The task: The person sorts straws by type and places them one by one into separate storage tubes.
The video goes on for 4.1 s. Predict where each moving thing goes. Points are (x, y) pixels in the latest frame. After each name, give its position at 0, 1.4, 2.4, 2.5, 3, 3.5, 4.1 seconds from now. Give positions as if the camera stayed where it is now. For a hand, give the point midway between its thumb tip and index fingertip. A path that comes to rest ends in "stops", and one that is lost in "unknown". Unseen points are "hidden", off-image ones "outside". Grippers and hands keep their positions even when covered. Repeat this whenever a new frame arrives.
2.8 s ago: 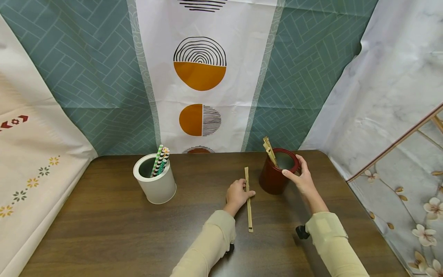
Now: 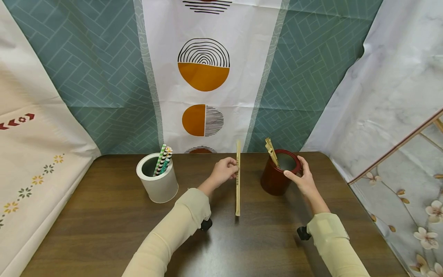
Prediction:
brown paper-wrapped straw: (238, 178) (249, 139) (268, 154) (269, 156) (271, 158) stops
left hand: (236, 167) (242, 135) (261, 152) (263, 154) (269, 160) (268, 161) (255, 163)

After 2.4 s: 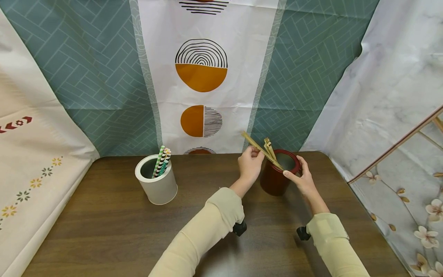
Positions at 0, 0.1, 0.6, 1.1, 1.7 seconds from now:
left hand: (260, 152) (261, 154) (268, 160) (267, 161) (254, 163)

